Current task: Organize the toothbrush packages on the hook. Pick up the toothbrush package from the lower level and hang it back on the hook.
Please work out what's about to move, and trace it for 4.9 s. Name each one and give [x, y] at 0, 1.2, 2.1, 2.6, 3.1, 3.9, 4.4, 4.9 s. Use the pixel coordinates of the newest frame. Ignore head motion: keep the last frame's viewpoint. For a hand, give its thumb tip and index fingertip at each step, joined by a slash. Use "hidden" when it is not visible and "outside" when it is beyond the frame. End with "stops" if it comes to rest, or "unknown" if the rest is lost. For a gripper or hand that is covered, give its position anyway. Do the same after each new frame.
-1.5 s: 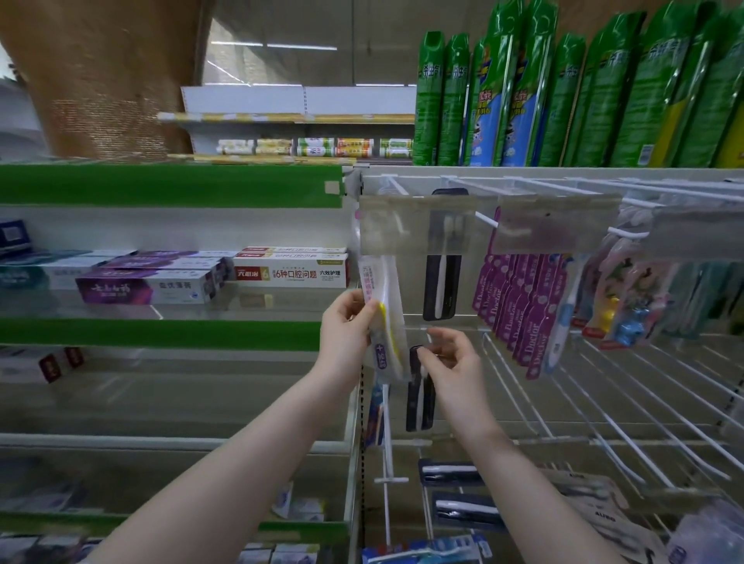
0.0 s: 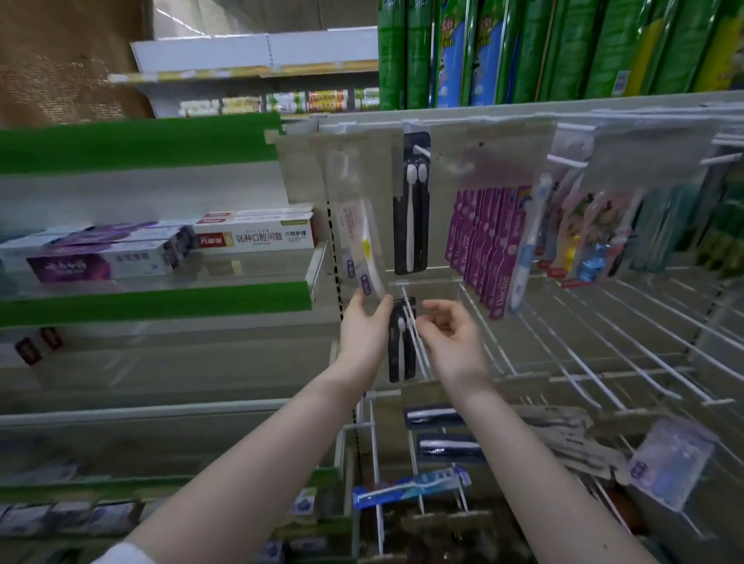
blue toothbrush pack: [412, 487] [412, 487] [414, 485] [405, 476] [346, 445] [352, 393] [350, 390] [362, 368]
left hand: [391, 291]/[366, 285] [423, 536]/[423, 527] [403, 496]/[399, 471] [386, 504]/[385, 476] [351, 481]/[342, 465] [363, 432]/[350, 414] [364, 432]/[353, 416] [373, 407]/[359, 398]
right hand: [417, 314]/[418, 301] [472, 537]/[470, 523] outside/[440, 550] [438, 560]/[435, 547] [410, 509]/[405, 502] [399, 464]/[394, 455] [407, 471]/[402, 462] [409, 461]/[405, 450]

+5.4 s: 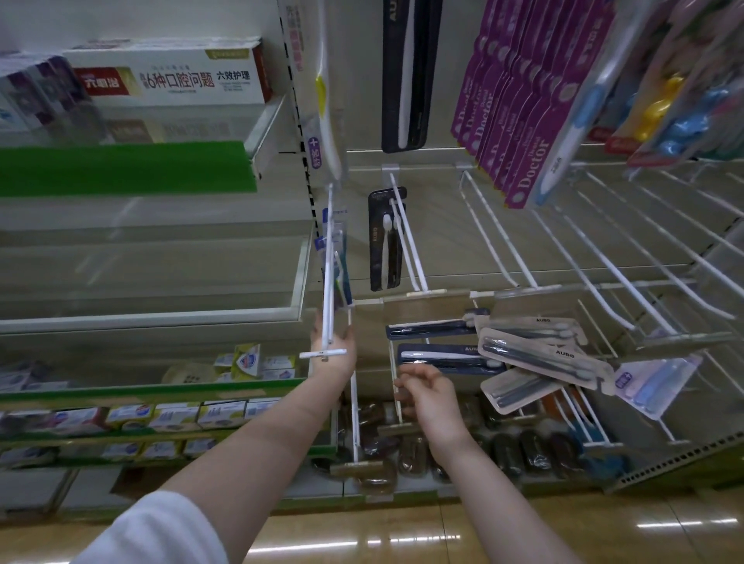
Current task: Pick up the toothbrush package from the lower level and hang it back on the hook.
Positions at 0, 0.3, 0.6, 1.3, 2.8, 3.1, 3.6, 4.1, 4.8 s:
lilac pack of pink and blue toothbrushes: [656, 384] [656, 384] [656, 384] [656, 384] [665, 375] [671, 377] [706, 368] [640, 369] [486, 398]
beige twin toothbrush pack: [546, 359] [546, 359] [546, 359] [546, 359] [557, 365] [571, 356] [590, 366] [572, 409] [403, 423]
left hand: [352, 322]/[322, 309] [363, 350]/[342, 337] [387, 381]/[368, 365] [490, 424]/[491, 417] [566, 371]/[574, 341] [589, 372]/[580, 341] [620, 380]/[597, 331] [609, 385]/[562, 362] [410, 386]/[389, 375]
right hand: [401, 377]/[397, 366] [421, 384]/[415, 375] [447, 407]/[440, 397] [531, 421]/[529, 407] [663, 390]/[660, 390] [667, 394]/[671, 397] [691, 396]/[691, 393] [655, 396]/[647, 392] [500, 409]/[500, 407]

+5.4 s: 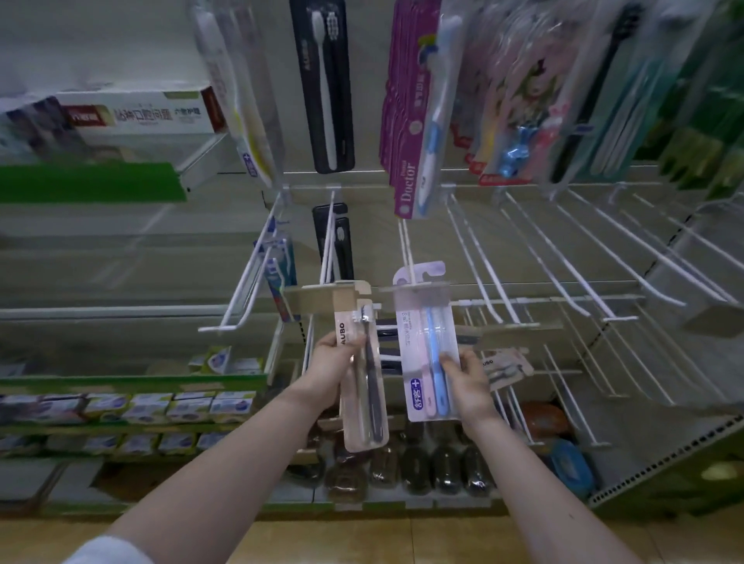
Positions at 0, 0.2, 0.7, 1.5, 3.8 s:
lilac pack of pink and blue toothbrushes: [428, 342] [440, 334] [460, 330] [461, 341] [443, 266]
beige twin toothbrush pack: [359, 366] [377, 365] [409, 364] [412, 367] [388, 344]
left hand: [364, 338]/[366, 336] [384, 333]/[379, 333] [408, 322]/[402, 314] [416, 328]/[418, 319] [399, 306]/[374, 300]
right hand: [441, 349]/[441, 356] [457, 347]/[456, 355] [480, 347]/[486, 348] [477, 355]/[477, 356] [419, 331]/[420, 323]

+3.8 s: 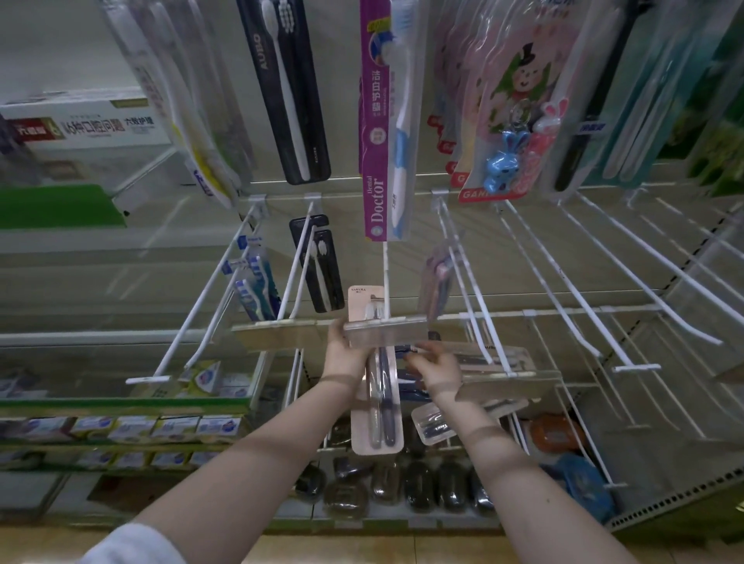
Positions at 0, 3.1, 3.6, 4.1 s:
beige twin toothbrush pack: [374, 370] [381, 265] stops
beige twin toothbrush pack: [453, 416] [453, 416] [469, 409] [467, 408]
left hand: [384, 331]/[359, 322] [411, 387]/[403, 368] [453, 379]/[447, 350] [450, 369]/[457, 347]
right hand: [408, 358]/[409, 347] [476, 405]/[478, 391] [506, 412]/[515, 406] [501, 401]/[496, 397]

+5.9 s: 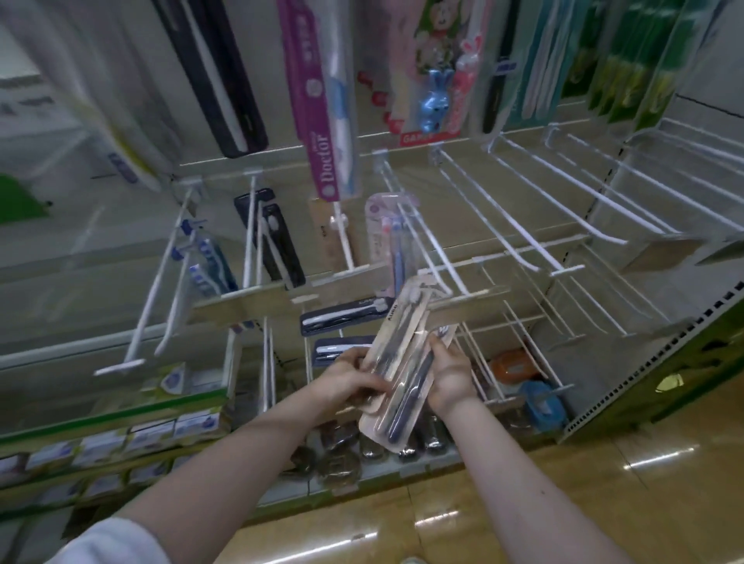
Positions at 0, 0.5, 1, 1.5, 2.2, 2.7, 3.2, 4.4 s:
beige twin toothbrush pack: [395, 342] [306, 358] [292, 326] [278, 322] [285, 323] [286, 318] [292, 313] [296, 307]
beige twin toothbrush pack: [409, 390] [336, 387] [315, 342] [337, 324] [346, 311] [345, 303] [346, 290] [329, 252]
left hand: [396, 393]/[385, 359] [310, 387]/[306, 371] [295, 353]/[290, 340] [282, 342]/[279, 323] [294, 339]/[287, 321] [298, 332]/[287, 319] [304, 327]/[283, 318] [310, 323]/[294, 317]
right hand: [425, 334]/[415, 338] [344, 344]/[337, 342] [327, 341]/[337, 308] [352, 324]/[349, 286] [368, 316]/[369, 278] [367, 315]/[372, 284] [362, 303]/[371, 283] [367, 287]/[364, 281]

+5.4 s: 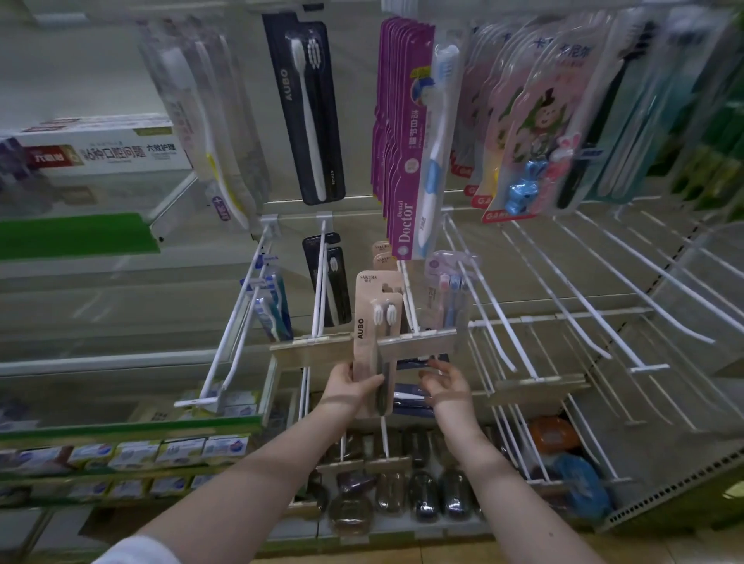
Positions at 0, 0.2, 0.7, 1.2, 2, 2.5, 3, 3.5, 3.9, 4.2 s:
beige twin toothbrush pack: [378, 342] [378, 340] [393, 328] [393, 318] [395, 298] stops
navy twin toothbrush pack: [407, 400] [407, 400] [407, 400] [407, 400] [433, 391] [425, 391] [408, 394] stops
navy twin toothbrush pack: [413, 363] [413, 363] [413, 363] [413, 363] [413, 363] [413, 363] [413, 363] [397, 362] [397, 365] [398, 369]
left hand: [385, 374]/[365, 356] [385, 373]/[371, 356] [398, 346]/[390, 338] [385, 356]/[368, 353] [385, 401]/[364, 387] [370, 410]/[353, 392] [357, 399]/[353, 377] [370, 370]/[366, 342] [369, 378]/[368, 351] [368, 385]/[369, 362]
right hand: [423, 375]/[426, 362] [425, 373]/[427, 360] [422, 364]/[426, 354] [428, 368]/[431, 355] [429, 399]/[425, 399] [409, 416]/[407, 419] [410, 405]/[414, 413] [416, 396]/[418, 402] [410, 397]/[411, 400] [410, 397]/[409, 404]

